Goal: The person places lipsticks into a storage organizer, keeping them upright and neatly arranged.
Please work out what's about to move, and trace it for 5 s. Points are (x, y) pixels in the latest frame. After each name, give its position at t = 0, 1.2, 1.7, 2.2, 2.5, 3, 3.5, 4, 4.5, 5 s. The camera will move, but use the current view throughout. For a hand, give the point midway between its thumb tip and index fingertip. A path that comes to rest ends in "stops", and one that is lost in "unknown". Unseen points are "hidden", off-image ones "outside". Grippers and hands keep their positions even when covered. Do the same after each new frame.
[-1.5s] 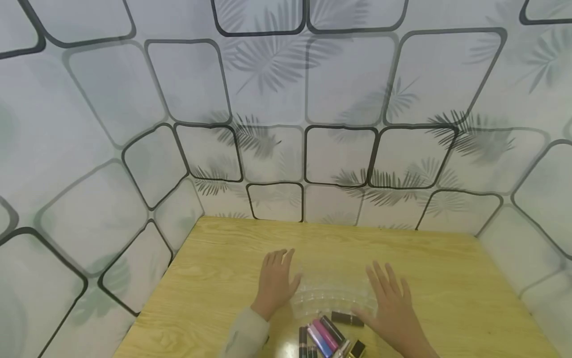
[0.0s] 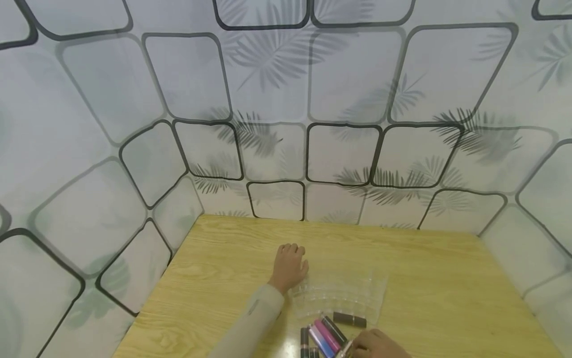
square gold and black lipstick: hidden hidden hidden hidden (362, 356) (360, 331) (359, 299) (358, 277) (358, 267) (362, 268)
left hand: (305, 256) (306, 258) (306, 259) (305, 259) (305, 259) (305, 259) (305, 259) (305, 259) (306, 258) (342, 256)
right hand: outside outside outside outside outside (360, 333) (361, 301) (360, 278) (360, 268) (361, 269)

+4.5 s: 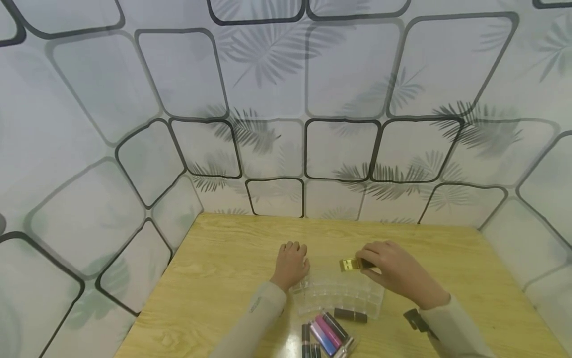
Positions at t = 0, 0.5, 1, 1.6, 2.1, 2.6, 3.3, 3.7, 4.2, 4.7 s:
square gold and black lipstick: (357, 265) (361, 265) (360, 266) (361, 266) (360, 266) (363, 265) (374, 264) (378, 266) (380, 269) (379, 270)
left hand: (306, 256) (341, 253) (352, 265) (351, 269) (355, 273) (351, 271) (307, 248) (304, 248) (307, 251) (310, 254)
right hand: (359, 265) (361, 266) (360, 268) (366, 268) (359, 265) (361, 260) (372, 259) (376, 259) (379, 261) (379, 264)

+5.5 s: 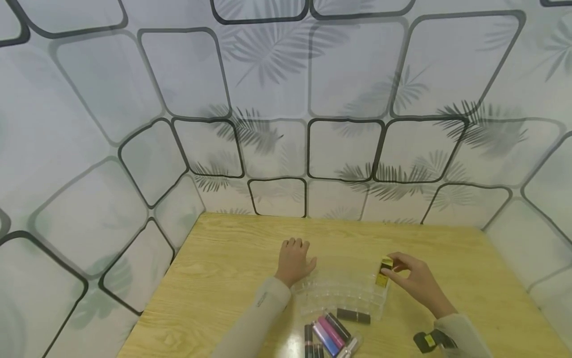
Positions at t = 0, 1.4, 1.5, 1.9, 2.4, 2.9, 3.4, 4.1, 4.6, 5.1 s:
square gold and black lipstick: (384, 271) (382, 282) (382, 281) (380, 283) stops
right hand: (384, 264) (381, 276) (380, 276) (379, 280) (380, 285) (379, 285) (379, 282) (360, 303) (347, 342) (347, 349)

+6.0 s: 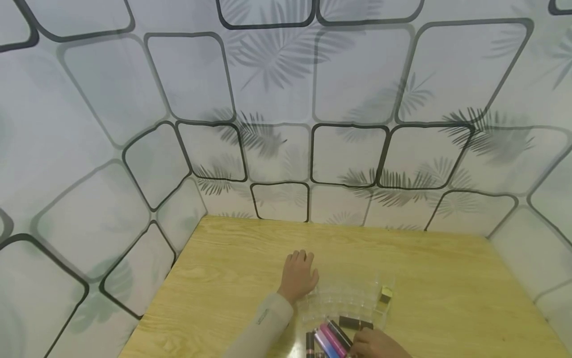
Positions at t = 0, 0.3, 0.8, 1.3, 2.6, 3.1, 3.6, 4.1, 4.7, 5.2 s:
shiny silver lipstick: (352, 354) (353, 355) (353, 356) (354, 357) (345, 279) (351, 275) (353, 277) (355, 279) (356, 277) (356, 271)
left hand: (313, 264) (313, 264) (313, 264) (313, 264) (313, 263) (323, 255) (349, 276) (347, 281) (352, 283) (352, 278)
right hand: outside outside outside outside (350, 279) (356, 277) (359, 280) (359, 280) (356, 276) (354, 265)

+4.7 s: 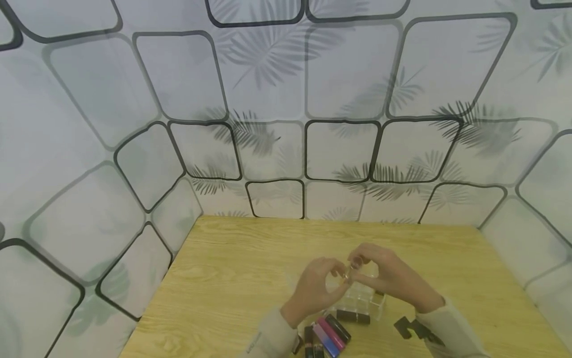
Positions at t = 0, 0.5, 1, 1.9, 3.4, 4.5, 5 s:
shiny silver lipstick: (350, 271) (351, 265) (349, 264) (356, 257) (369, 266) (370, 277) (368, 279)
left hand: (347, 277) (347, 272) (348, 269) (339, 268) (312, 254) stops
right hand: (350, 269) (349, 259) (347, 256) (355, 255) (368, 265) (368, 279) (365, 283)

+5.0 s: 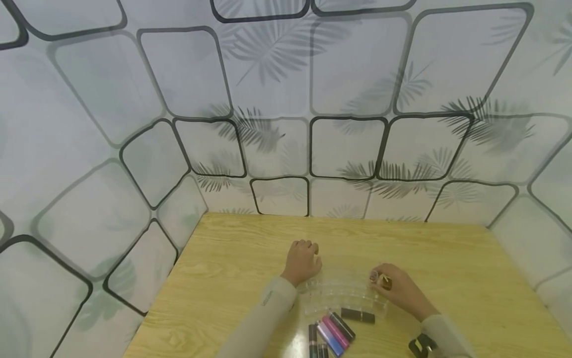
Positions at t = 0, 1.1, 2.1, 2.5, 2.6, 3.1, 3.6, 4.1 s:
right hand: (370, 282) (370, 281) (361, 282) (355, 301) (355, 305) (356, 312) stops

